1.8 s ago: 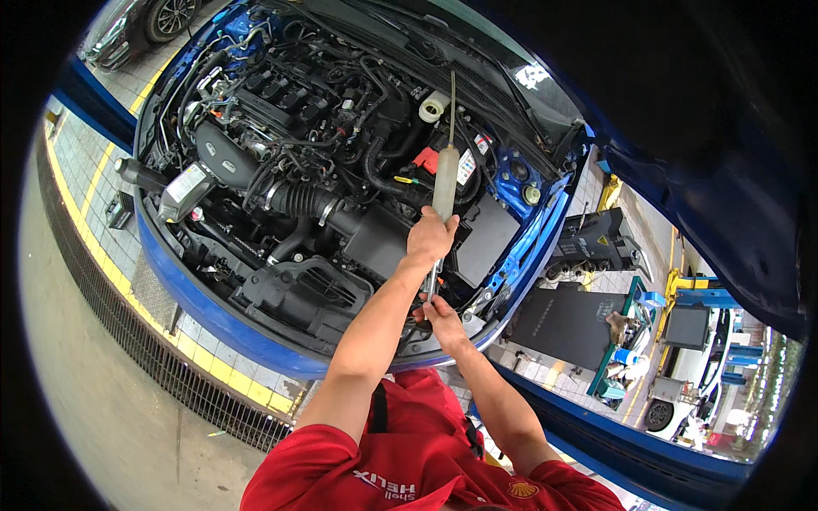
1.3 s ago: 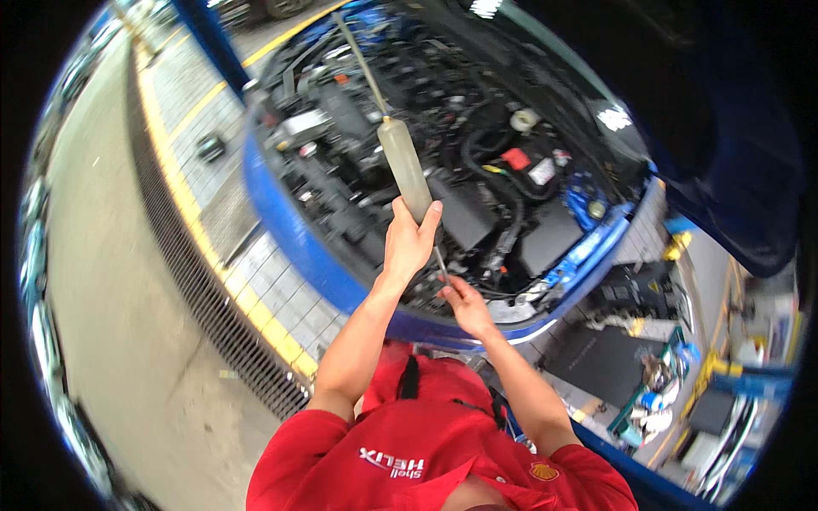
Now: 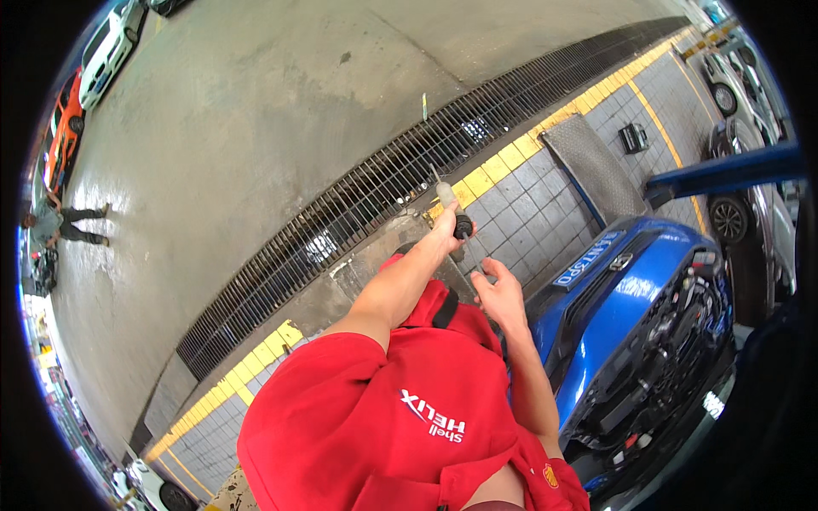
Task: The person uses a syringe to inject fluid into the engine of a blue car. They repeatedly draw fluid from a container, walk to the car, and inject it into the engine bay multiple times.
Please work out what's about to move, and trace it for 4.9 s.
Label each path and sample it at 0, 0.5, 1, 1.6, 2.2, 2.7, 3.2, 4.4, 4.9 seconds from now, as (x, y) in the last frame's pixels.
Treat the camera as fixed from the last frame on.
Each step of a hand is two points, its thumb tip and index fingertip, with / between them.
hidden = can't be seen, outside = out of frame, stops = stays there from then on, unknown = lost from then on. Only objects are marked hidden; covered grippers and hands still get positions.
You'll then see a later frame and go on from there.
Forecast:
large fluid syringe: (452, 208) (406, 185) (415, 177) (412, 170) (412, 180) (421, 173) (422, 159) (439, 148) (440, 150)
left hand: (453, 199)/(464, 213) (416, 184)/(422, 193) (425, 172)/(435, 181) (419, 165)/(427, 175) (419, 167)/(426, 177) (425, 174)/(429, 183) (433, 163)/(435, 174) (451, 155)/(453, 164) (438, 151)/(443, 167)
right hand: (478, 274)/(485, 260) (431, 208)/(429, 201) (426, 192)/(435, 189) (418, 187)/(430, 180) (410, 196)/(424, 187) (418, 190)/(430, 182) (424, 172)/(437, 166) (436, 166)/(445, 163) (439, 168)/(448, 168)

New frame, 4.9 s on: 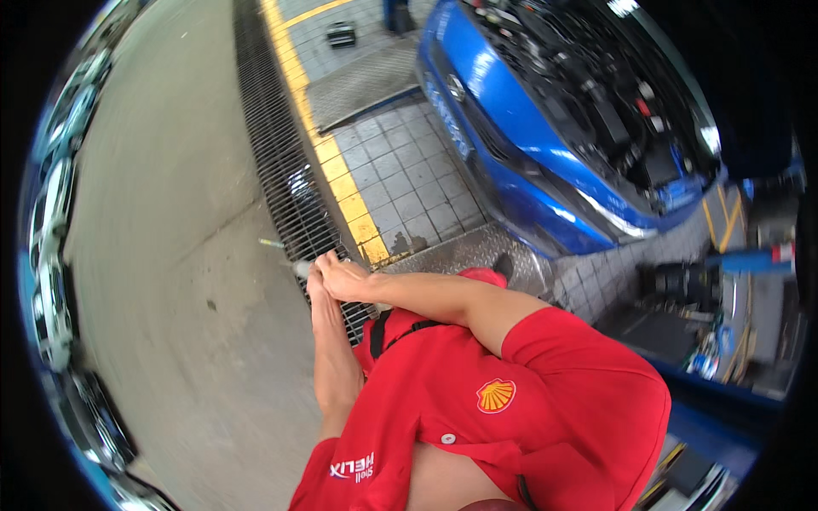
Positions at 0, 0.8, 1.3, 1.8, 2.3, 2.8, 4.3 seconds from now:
large fluid syringe: (305, 270) (351, 259) (545, 168) (658, 165) (670, 134) (670, 121) (657, 84)
left hand: (307, 266)/(323, 262) (382, 251)/(362, 249) (575, 187)/(552, 175) (669, 178)/(651, 171) (679, 141)/(666, 150) (680, 126)/(671, 139) (667, 89)/(668, 96)
right hand: (321, 282)/(322, 271) (402, 274)/(390, 257) (557, 216)/(555, 190) (648, 204)/(652, 198) (671, 157)/(672, 160) (677, 140)/(680, 146) (665, 94)/(676, 99)

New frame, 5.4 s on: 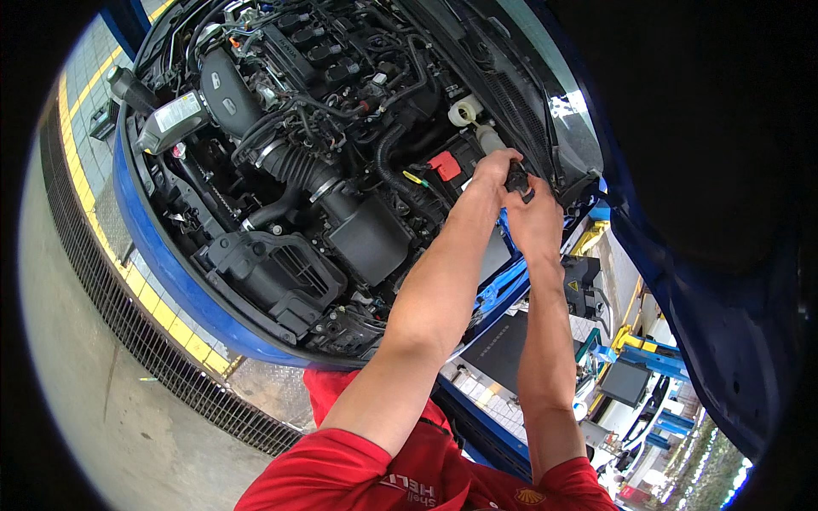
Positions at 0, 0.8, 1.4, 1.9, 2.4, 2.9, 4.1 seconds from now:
large fluid syringe: (495, 147) (500, 142) (498, 179) (472, 207) (455, 204) (455, 209) (418, 269)
left hand: (519, 151)/(516, 161) (523, 137)/(519, 146) (513, 179)/(510, 193) (481, 225)/(453, 222) (462, 230)/(435, 220) (461, 234)/(432, 221) (455, 335)/(426, 303)
right hand: (510, 191)/(529, 180) (558, 223)/(564, 208) (530, 307)/(539, 293) (457, 338)/(455, 330) (426, 324)/(422, 317) (422, 325)/(417, 320) (402, 378)/(395, 364)

